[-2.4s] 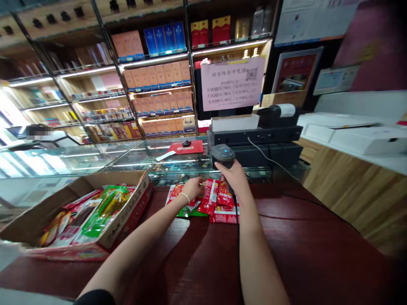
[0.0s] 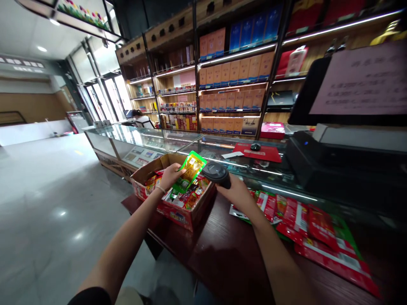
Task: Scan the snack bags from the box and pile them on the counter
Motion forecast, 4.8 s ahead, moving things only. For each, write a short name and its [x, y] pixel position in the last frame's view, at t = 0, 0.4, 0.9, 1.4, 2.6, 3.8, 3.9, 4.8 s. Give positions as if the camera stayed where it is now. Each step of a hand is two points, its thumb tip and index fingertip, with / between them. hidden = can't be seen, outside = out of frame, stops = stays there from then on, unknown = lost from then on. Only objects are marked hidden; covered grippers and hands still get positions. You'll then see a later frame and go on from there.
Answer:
black handheld barcode scanner: [217, 175] [252, 169] [346, 178] [386, 181] [223, 166] [222, 171] [218, 174] [303, 175]
green snack bag: [190, 171] [196, 168] [269, 195] [294, 218] stops
small red and yellow snack bag: hidden hidden hidden hidden hidden [182, 168] [182, 168] [237, 174]
left hand: [185, 170]/[182, 172] [192, 166]/[192, 164] [264, 188]/[262, 189] [281, 206]/[282, 191] [193, 181]/[190, 185] [178, 163]/[177, 164] [178, 163]/[177, 164] [228, 163]/[225, 164]
right hand: [217, 185]/[217, 177] [251, 181]/[251, 172] [342, 193]/[339, 186] [373, 194]/[376, 196] [218, 176]/[222, 178] [219, 181]/[222, 175] [216, 185]/[219, 172] [298, 189]/[297, 186]

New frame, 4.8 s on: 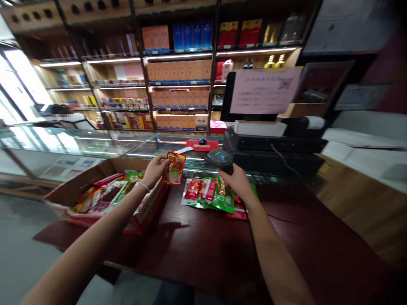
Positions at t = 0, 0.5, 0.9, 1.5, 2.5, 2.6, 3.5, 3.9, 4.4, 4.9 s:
black handheld barcode scanner: [221, 159] [274, 154] [279, 154] [229, 153] [165, 160] [165, 160] [152, 171] [158, 168] [229, 157] [289, 160]
small red and yellow snack bag: [174, 168] [243, 187] [260, 198] stops
white bag of dark snacks: hidden hidden hidden hidden [142, 195] [140, 194] [130, 174] [130, 173] [166, 155] [247, 195]
left hand: [170, 159]/[168, 160] [238, 178]/[236, 178] [235, 179]/[235, 173] [177, 157]/[177, 154] [142, 202]/[135, 187] [140, 199]/[133, 185] [128, 172]/[129, 174] [127, 171]/[128, 174] [167, 158]/[166, 154] [248, 190]/[247, 187]
right hand: [218, 170]/[219, 168] [270, 164]/[270, 165] [274, 164]/[272, 164] [221, 164]/[225, 166] [161, 171]/[166, 169] [161, 170]/[166, 169] [150, 181]/[156, 170] [156, 179]/[158, 169] [226, 166]/[226, 164] [284, 170]/[285, 172]

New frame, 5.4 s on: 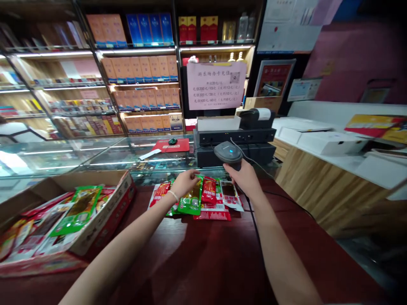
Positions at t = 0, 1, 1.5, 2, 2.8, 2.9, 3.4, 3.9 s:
black handheld barcode scanner: [229, 154] [97, 177] [98, 181] [103, 177] [100, 182] [101, 184] [124, 173] hidden
white bag of dark snacks: [46, 227] [46, 227] [52, 224] [40, 208] [79, 192] [82, 190] [74, 189] [168, 180]
left hand: [198, 178]/[199, 175] [54, 201]/[58, 198] [63, 228]/[57, 210] [36, 201]/[30, 192] [79, 190]/[82, 185] [79, 190]/[83, 185] [73, 183]/[75, 178] [165, 173]/[166, 170]
right hand: [224, 165]/[227, 166] [90, 191]/[101, 185] [91, 195]/[101, 186] [95, 192]/[106, 186] [97, 195]/[104, 181] [100, 197]/[102, 184] [114, 188]/[123, 182] unknown

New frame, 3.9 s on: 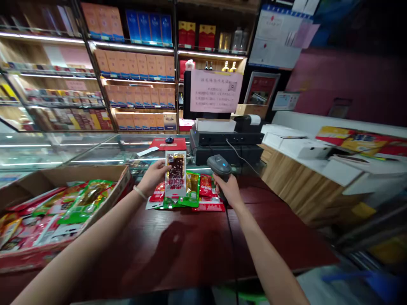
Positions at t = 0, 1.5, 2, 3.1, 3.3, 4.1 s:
black handheld barcode scanner: hidden [157, 167] [112, 175] [151, 166] [166, 169] [207, 177]
white bag of dark snacks: [176, 173] [200, 202] stops
green snack bag: [88, 201] [88, 201] [88, 201] [104, 162] [135, 168] [176, 189]
left hand: [174, 167]/[173, 164] [89, 179]/[90, 175] [78, 192]/[77, 192] [99, 174]/[101, 169] [128, 179]/[129, 174] [171, 192]/[168, 186]

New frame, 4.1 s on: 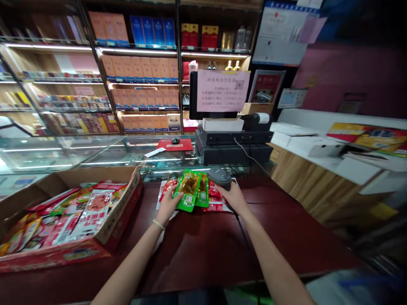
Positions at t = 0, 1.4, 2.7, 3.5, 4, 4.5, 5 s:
black handheld barcode scanner: [220, 177] [214, 172] [138, 176] [164, 168] [196, 175] [192, 187] [195, 183]
green snack bag: [188, 190] [231, 190] stops
white bag of dark snacks: hidden hidden [103, 208] [99, 174] [168, 178] [169, 189] [170, 194]
left hand: [183, 193]/[180, 186] [173, 186]/[176, 176] [107, 221]/[98, 202] [101, 182]/[99, 185] [164, 188]/[162, 183] [166, 196]/[163, 192] [167, 199]/[165, 189]
right hand: [215, 187]/[217, 189] [207, 182]/[212, 187] [131, 188]/[138, 188] [158, 179]/[164, 180] [191, 184]/[196, 176] [191, 197]/[191, 190] [193, 192]/[196, 188]

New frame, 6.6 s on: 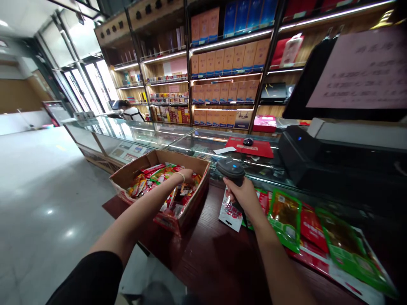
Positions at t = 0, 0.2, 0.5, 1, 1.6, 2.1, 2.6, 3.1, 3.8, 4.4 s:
black handheld barcode scanner: [231, 170] [232, 169] [233, 168] [246, 180] [301, 208] [274, 223] [284, 219] [284, 210] [197, 175] [213, 171]
small red and yellow snack bag: [195, 180] [195, 178] [184, 163] [182, 166] [241, 197] [231, 199] [238, 201] stops
left hand: [195, 183]/[192, 179] [192, 181]/[191, 178] [180, 167]/[175, 164] [179, 160]/[190, 170] [243, 209]/[239, 204] [232, 208]/[230, 203] [235, 208]/[235, 198] [239, 206]/[242, 198] [142, 171]/[143, 165] [176, 181]/[173, 175]
right hand: [224, 178]/[227, 183] [226, 178]/[228, 182] [227, 179]/[229, 185] [237, 190]/[241, 196] [290, 219]/[296, 228] [272, 236]/[273, 228] [279, 229]/[283, 224] [275, 220]/[281, 230] [192, 187]/[196, 181] [207, 180]/[210, 181]

